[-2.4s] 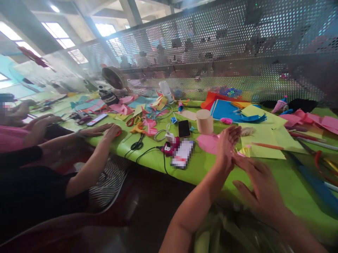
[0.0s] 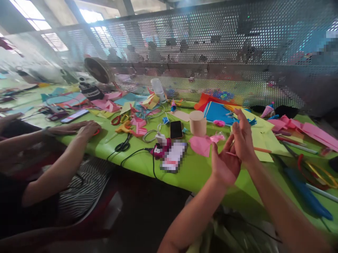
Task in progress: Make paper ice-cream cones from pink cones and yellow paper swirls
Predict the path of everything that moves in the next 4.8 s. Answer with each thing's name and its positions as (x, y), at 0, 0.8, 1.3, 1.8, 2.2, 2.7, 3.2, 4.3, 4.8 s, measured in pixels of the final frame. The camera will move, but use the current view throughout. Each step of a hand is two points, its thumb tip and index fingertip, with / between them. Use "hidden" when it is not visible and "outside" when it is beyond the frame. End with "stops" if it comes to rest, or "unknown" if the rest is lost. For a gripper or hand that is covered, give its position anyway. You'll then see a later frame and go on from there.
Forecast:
pink paper cone with yellow swirl: (220, 168) (220, 168) (220, 168) (226, 162) (230, 159) (233, 155) (233, 148) (244, 151) (242, 151)
thin twisted pink paper strip: hidden (231, 154) (238, 150) (245, 147) (242, 147) (265, 143) (259, 147) (250, 152) (243, 151)
left hand: (215, 141)/(236, 135) (218, 142)/(242, 135) (242, 150)/(254, 147) (246, 150)/(243, 151) (248, 150)/(241, 151) (236, 162)/(229, 146) (233, 155)/(228, 152) (244, 156)/(241, 153) (242, 158)/(240, 153)
right hand: (235, 123)/(236, 108) (233, 126)/(236, 108) (243, 122)/(242, 113) (249, 125)/(248, 120) (243, 151)/(243, 148) (271, 143)/(270, 142) (268, 149)/(267, 147) (256, 151)/(255, 153) (253, 153)/(251, 152)

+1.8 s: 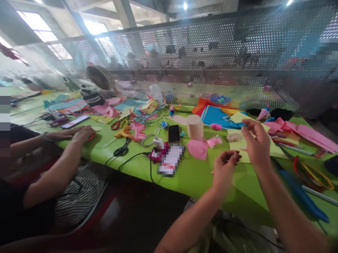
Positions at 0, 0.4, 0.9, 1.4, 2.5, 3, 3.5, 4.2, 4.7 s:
pink paper cone with yellow swirl: (221, 165) (225, 161) (229, 158) (229, 151) (238, 154) (237, 154) (236, 154) (231, 153) (232, 155)
thin twisted pink paper strip: (239, 150) (237, 150) (258, 146) (253, 149) (244, 154) (238, 154) (236, 154) (231, 155) (231, 157)
left hand: (240, 152)/(238, 154) (242, 153)/(236, 154) (232, 165)/(225, 149) (229, 158)/(224, 155) (239, 159)/(236, 155) (236, 160)/(235, 156) (240, 155)/(234, 158) (230, 153)/(230, 160) (231, 154)/(231, 163)
right hand: (242, 128)/(242, 123) (237, 154)/(238, 151) (263, 145)/(263, 145) (262, 151)/(261, 150) (250, 154)/(248, 155) (247, 155)/(245, 155) (244, 157)/(242, 156) (239, 158)/(241, 158) (240, 159)/(241, 160)

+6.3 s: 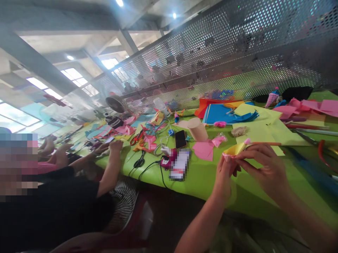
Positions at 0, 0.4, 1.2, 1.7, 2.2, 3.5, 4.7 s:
left hand: (228, 155)/(234, 163) (224, 153)/(235, 159) (227, 151)/(237, 158) (227, 153)/(237, 158) (230, 157)/(237, 160) (229, 155)/(233, 161) (231, 155)/(231, 154)
right hand: (239, 158)/(238, 158) (243, 160)/(243, 156) (239, 160)/(244, 159) (239, 160)/(243, 156) (237, 158)/(247, 157) (243, 161)/(233, 155) (242, 166)/(233, 152)

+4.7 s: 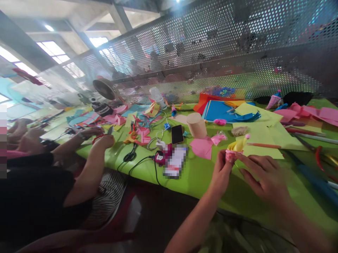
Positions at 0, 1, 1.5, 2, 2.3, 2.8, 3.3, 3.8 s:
left hand: (233, 156)/(232, 155) (237, 161)/(225, 150) (236, 161)/(226, 152) (230, 159)/(226, 153) (229, 157)/(227, 154) (227, 157)/(228, 155) (226, 156)/(227, 154) (225, 156)/(228, 155)

